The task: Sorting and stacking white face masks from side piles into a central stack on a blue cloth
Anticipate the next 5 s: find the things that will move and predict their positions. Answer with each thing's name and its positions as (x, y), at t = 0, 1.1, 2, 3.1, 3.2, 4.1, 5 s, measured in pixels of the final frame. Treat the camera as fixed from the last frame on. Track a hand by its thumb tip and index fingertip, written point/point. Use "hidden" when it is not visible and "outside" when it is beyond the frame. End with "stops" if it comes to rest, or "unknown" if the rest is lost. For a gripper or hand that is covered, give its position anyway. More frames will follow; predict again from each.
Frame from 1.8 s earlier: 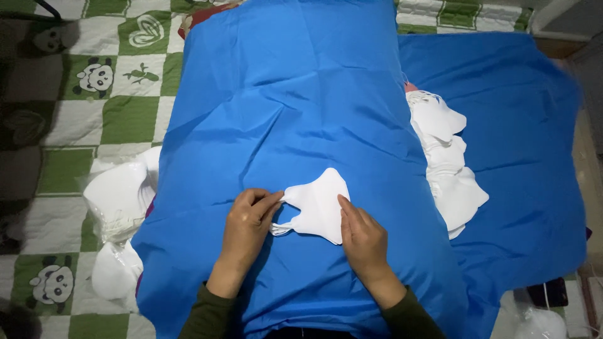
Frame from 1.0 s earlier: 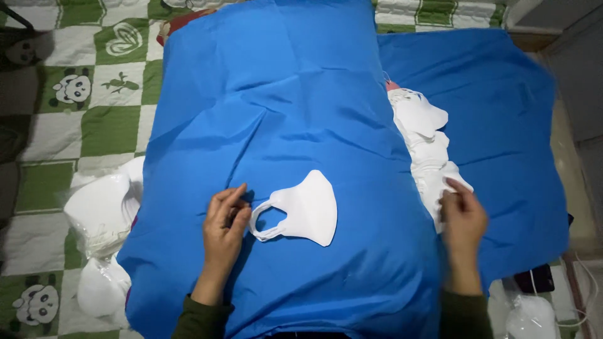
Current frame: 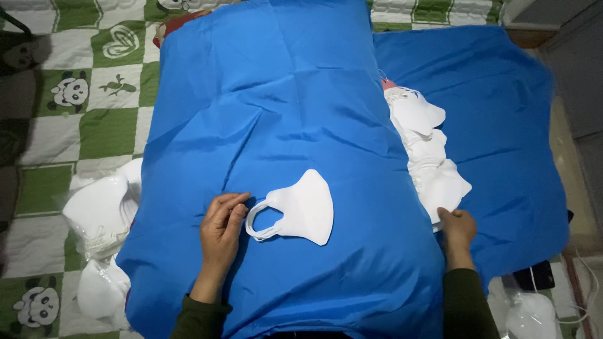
white face mask: (445, 190) (312, 206) (304, 205) stops
white face mask: hidden (441, 188) (441, 188) (441, 188) (441, 188) (447, 188) (477, 159)
left hand: (240, 205)/(247, 193) (259, 214)/(260, 193) (262, 216)/(265, 198) (263, 213)/(253, 189) (263, 211)/(254, 189) (265, 212)/(255, 190) (275, 209)/(260, 179)
right hand: (440, 211)/(449, 216) (338, 222)/(349, 185) (327, 221)/(331, 192) (446, 194)/(457, 178) (460, 198)/(469, 189) (440, 203)/(467, 193) (496, 182)/(505, 174)

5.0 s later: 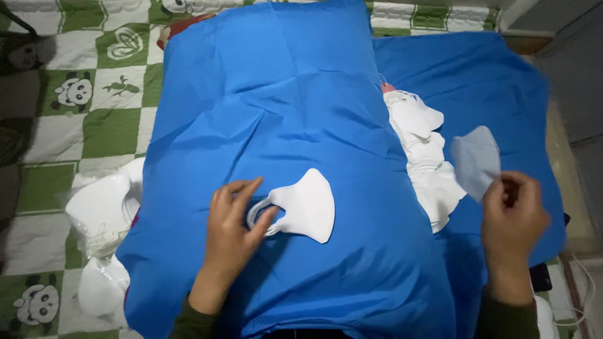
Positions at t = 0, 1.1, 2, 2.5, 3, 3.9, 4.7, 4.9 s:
white face mask: (476, 163) (295, 209) (305, 200) (305, 200) (305, 200) (305, 200) hidden hidden
white face mask: (440, 194) (440, 194) (440, 194) (440, 194) (445, 193) (339, 215) (306, 205) (305, 206)
left hand: (277, 211)/(263, 181) (264, 214)/(264, 194) (265, 217)/(263, 196) (249, 206)/(250, 192) (250, 207)/(251, 193) (313, 244)/(304, 188) (262, 211)/(263, 193) (263, 214)/(265, 194)
right hand: (495, 186)/(504, 178) (337, 216)/(329, 195) (351, 217)/(343, 198) (445, 212)/(461, 207) (441, 206)/(461, 199) (381, 237)/(399, 193) (333, 214)/(334, 189) (330, 216)/(331, 191)

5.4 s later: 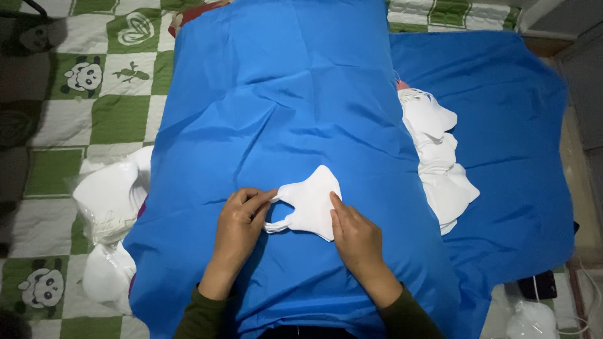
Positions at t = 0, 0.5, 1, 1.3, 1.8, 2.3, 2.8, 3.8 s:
white face mask: (451, 192) (451, 192) (451, 192) (456, 193) (455, 195) (460, 193) (484, 178) (319, 203)
left hand: (268, 206)/(278, 192) (266, 203)/(263, 186) (262, 200)/(263, 186) (261, 201)/(263, 187) (263, 201)/(263, 188) (264, 203)/(264, 188) (269, 206)/(262, 179) (278, 205)/(278, 190)
right hand: (335, 211)/(331, 190) (437, 197)/(440, 181) (442, 214)/(463, 212) (443, 211)/(466, 208) (444, 211)/(470, 199) (455, 205)/(459, 215) (494, 199)/(509, 183) (346, 211)/(350, 186)

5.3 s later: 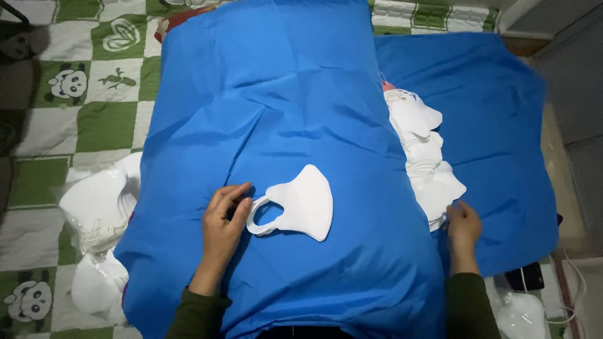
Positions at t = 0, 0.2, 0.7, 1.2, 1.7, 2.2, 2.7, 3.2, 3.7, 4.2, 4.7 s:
white face mask: (440, 189) (440, 189) (440, 191) (441, 190) (442, 190) (441, 190) (442, 191) (441, 191) (458, 174) (330, 204) (305, 202)
left hand: (251, 201)/(249, 184) (248, 200)/(250, 186) (249, 200)/(251, 187) (249, 200)/(250, 186) (250, 201)/(250, 187) (251, 201)/(250, 187) (253, 201)/(251, 186) (253, 201)/(251, 186) (276, 208)/(266, 172) (269, 208)/(274, 187) (267, 208)/(268, 190)
right hand: (447, 205)/(458, 201) (428, 210)/(449, 209) (429, 212)/(453, 204) (430, 213)/(453, 202) (434, 215)/(450, 206) (434, 214)/(454, 205) (435, 214)/(447, 208) (443, 210)/(451, 212) (468, 198)/(492, 174) (366, 218)/(371, 188) (335, 211)/(332, 190)

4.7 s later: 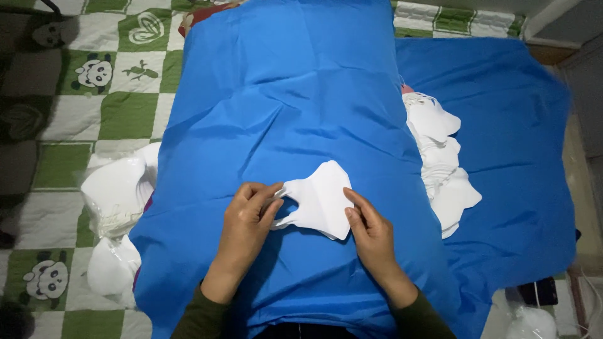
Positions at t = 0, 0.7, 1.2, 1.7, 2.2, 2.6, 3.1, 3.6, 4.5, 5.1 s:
white face mask: (455, 196) (455, 196) (455, 196) (455, 196) (458, 196) (485, 195) (432, 185) (341, 203) (319, 203) (321, 201)
left hand: (282, 203)/(283, 185) (279, 204)/(282, 189) (273, 204)/(267, 179) (262, 196)/(263, 179) (261, 197)/(263, 181) (261, 197)/(262, 182) (340, 227)/(322, 160) (285, 199)/(290, 183) (277, 203)/(285, 190) (278, 207)/(276, 185)
right hand: (349, 211)/(346, 189) (343, 215)/(335, 196) (460, 211)/(463, 200) (438, 219)/(460, 216) (439, 217)/(453, 218) (492, 217)/(500, 215) (455, 217)/(484, 181) (367, 224)/(374, 193) (340, 218)/(334, 198) (440, 207)/(441, 194)

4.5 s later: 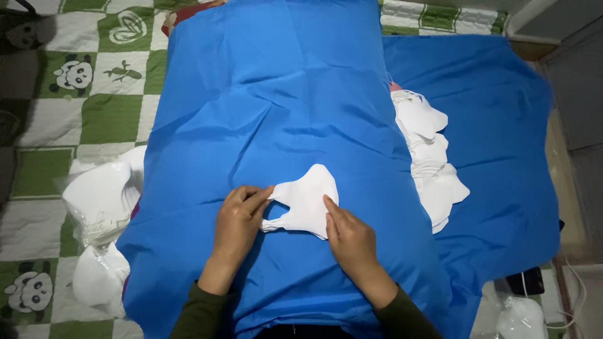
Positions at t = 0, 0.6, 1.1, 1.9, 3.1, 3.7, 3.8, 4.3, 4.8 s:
white face mask: (443, 192) (443, 192) (444, 192) (445, 195) (327, 200) (311, 200) stops
left hand: (267, 202)/(275, 189) (268, 206)/(266, 184) (256, 198)/(254, 178) (255, 199)/(254, 179) (278, 200)/(281, 183) (273, 201)/(273, 186) (272, 201)/(273, 187) (269, 203)/(272, 192) (265, 203)/(258, 180)
right hand: (330, 216)/(324, 195) (427, 202)/(428, 189) (427, 211)/(450, 208) (449, 207)/(453, 208) (359, 209)/(366, 179) (336, 207)/(336, 183) (334, 209)/(334, 184) (330, 210)/(321, 193) (451, 210)/(454, 201)

